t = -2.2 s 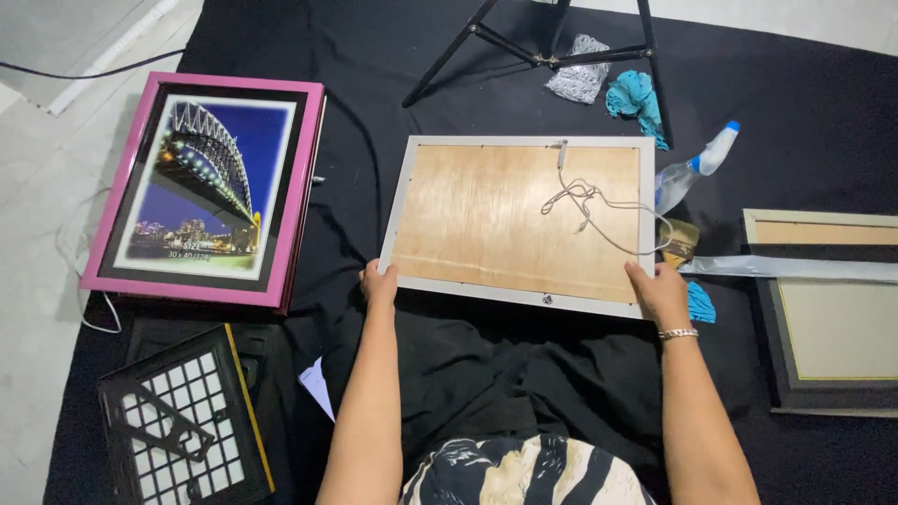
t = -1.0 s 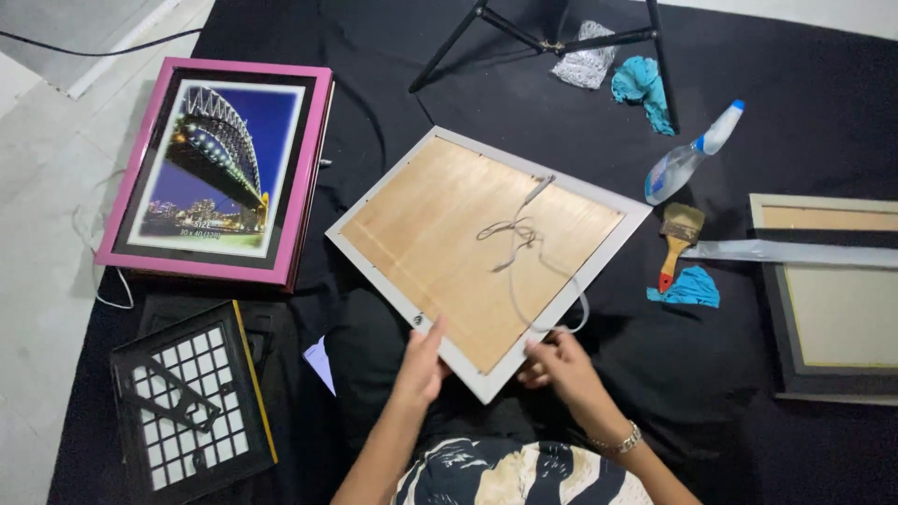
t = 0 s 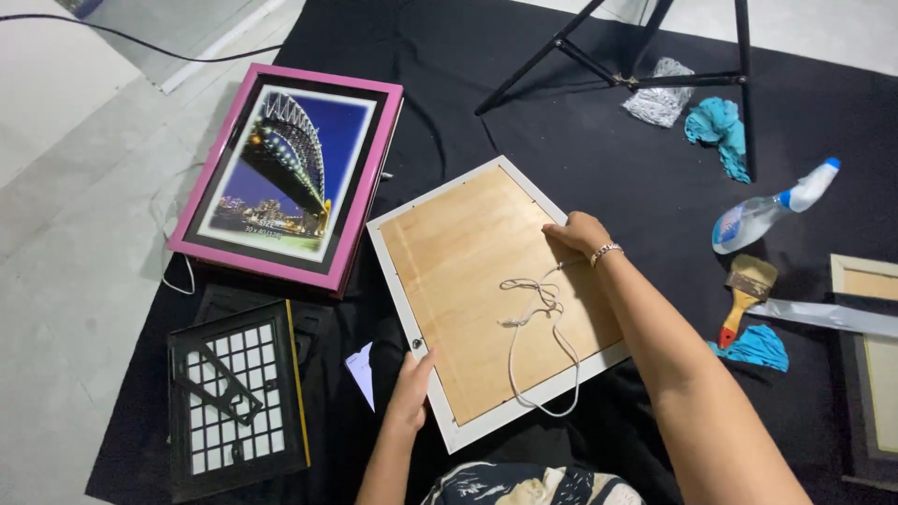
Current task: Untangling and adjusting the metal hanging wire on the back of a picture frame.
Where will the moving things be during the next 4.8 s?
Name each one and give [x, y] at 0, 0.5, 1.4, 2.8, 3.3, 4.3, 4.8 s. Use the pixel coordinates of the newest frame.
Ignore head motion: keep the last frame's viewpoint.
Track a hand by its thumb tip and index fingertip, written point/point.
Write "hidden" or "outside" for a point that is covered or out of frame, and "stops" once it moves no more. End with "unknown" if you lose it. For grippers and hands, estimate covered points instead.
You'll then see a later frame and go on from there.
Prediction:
white picture frame with plywood back: [498, 295] [541, 295] [575, 311] [609, 260] [575, 261] [572, 253] [575, 251]
metal hanging wire: [543, 302] [553, 337] [507, 328] [519, 264] [496, 248] stops
left hand: [432, 354]/[433, 343] [445, 328]/[420, 319] [476, 226]/[463, 226] [441, 282]/[441, 294] [434, 286]/[426, 292] [477, 293]/[476, 284] [509, 306]/[500, 299]
right hand: [545, 228]/[566, 233] [609, 276]/[621, 281] [616, 362]/[607, 375] [620, 324]/[598, 323] [589, 334]/[583, 341] [628, 332]/[638, 346] [537, 341]/[535, 310]

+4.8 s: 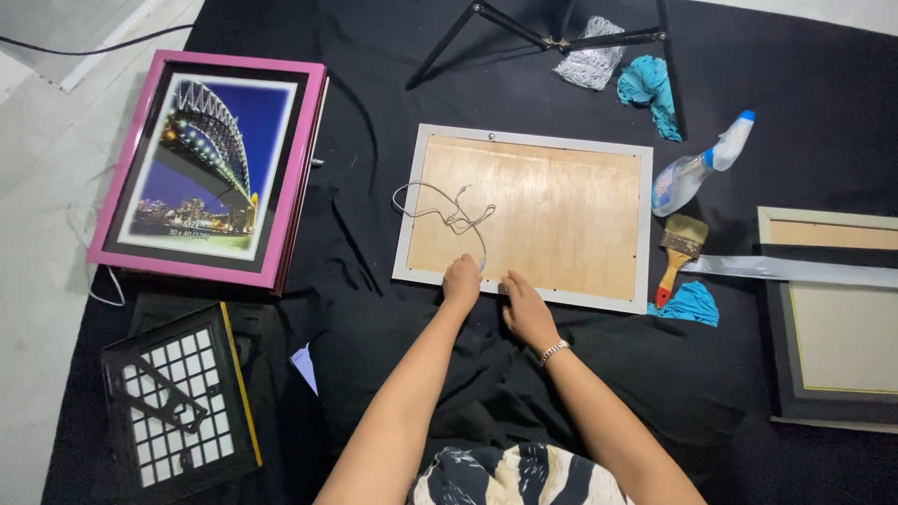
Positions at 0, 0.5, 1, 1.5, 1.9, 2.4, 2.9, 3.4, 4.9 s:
metal hanging wire: [457, 219] [458, 226] [453, 233] [453, 241] stops
right hand: [508, 308]/[504, 277] [512, 317]/[502, 283] [520, 313]/[504, 282] [481, 293]/[477, 281] [483, 283]/[485, 284] [482, 286]/[485, 285] [476, 294]/[479, 275] [498, 275]/[491, 278] [495, 277]/[491, 283]

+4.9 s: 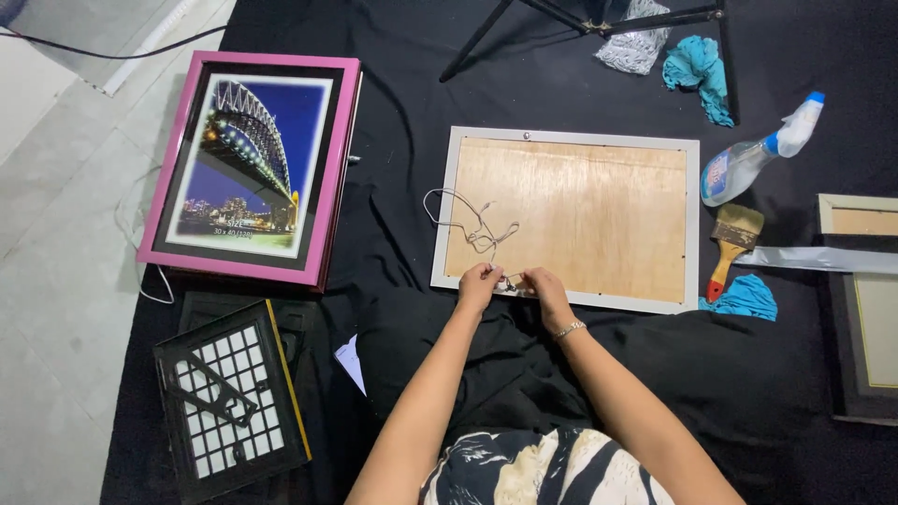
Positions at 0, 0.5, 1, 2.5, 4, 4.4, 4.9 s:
right hand: [525, 271]/[521, 277] [507, 280]/[510, 268] [501, 288]/[508, 272] [509, 278]/[512, 274] [501, 283]/[505, 272] [520, 269]/[524, 269] [521, 264]/[519, 275]

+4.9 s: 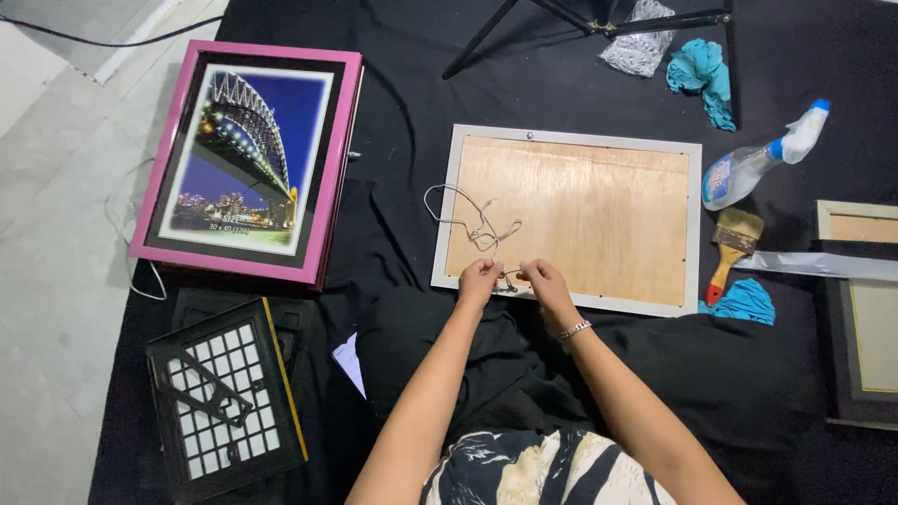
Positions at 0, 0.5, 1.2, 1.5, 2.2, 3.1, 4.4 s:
right hand: [520, 263]/[518, 274] [506, 295]/[513, 296] [517, 265]/[516, 271] [530, 258]/[530, 263] [509, 278]/[509, 265] [520, 270]/[521, 275] [506, 279]/[514, 262]

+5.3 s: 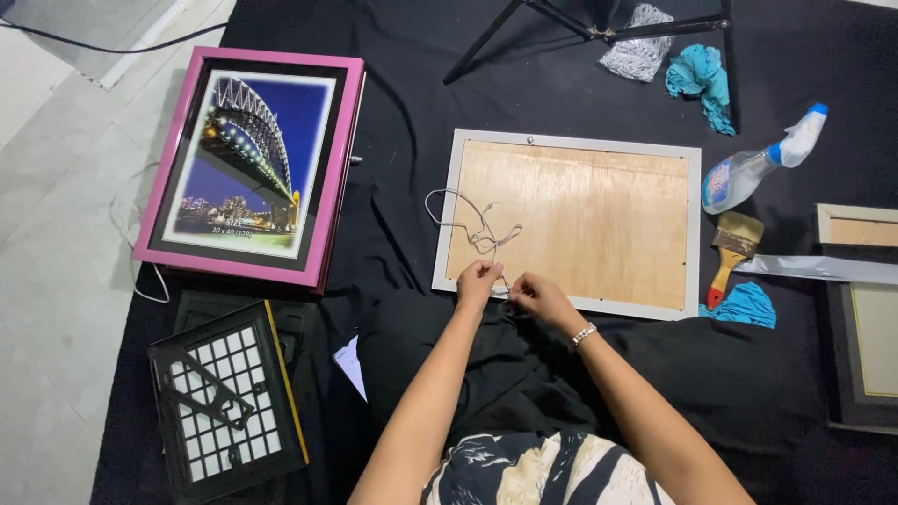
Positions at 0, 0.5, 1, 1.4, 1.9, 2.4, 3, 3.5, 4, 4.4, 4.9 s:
right hand: [514, 300]/[515, 294] [505, 280]/[505, 271] [507, 283]/[507, 276] [535, 263]/[526, 263] [520, 272]/[521, 273] [532, 275]/[529, 279] [503, 281]/[505, 269] [504, 284]/[507, 274] [552, 254]/[542, 257] [518, 302]/[516, 309] [510, 279]/[511, 287]

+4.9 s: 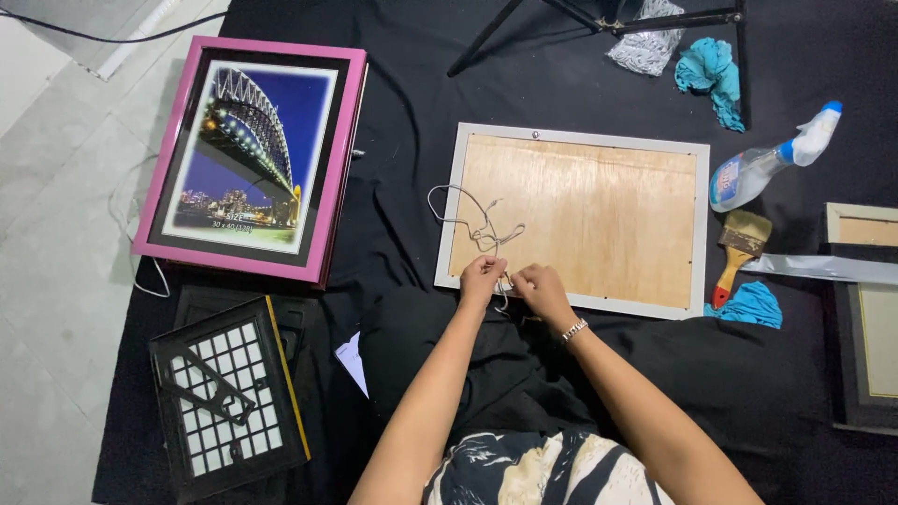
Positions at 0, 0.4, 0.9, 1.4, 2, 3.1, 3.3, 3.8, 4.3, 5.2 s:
right hand: [512, 277]/[512, 286] [507, 275]/[510, 272] [542, 258]/[536, 265] [524, 303]/[526, 308] [503, 277]/[508, 266] [539, 256]/[534, 261] [545, 256]/[546, 265] [517, 284]/[520, 297] [506, 277]/[506, 272] [573, 251]/[569, 260]

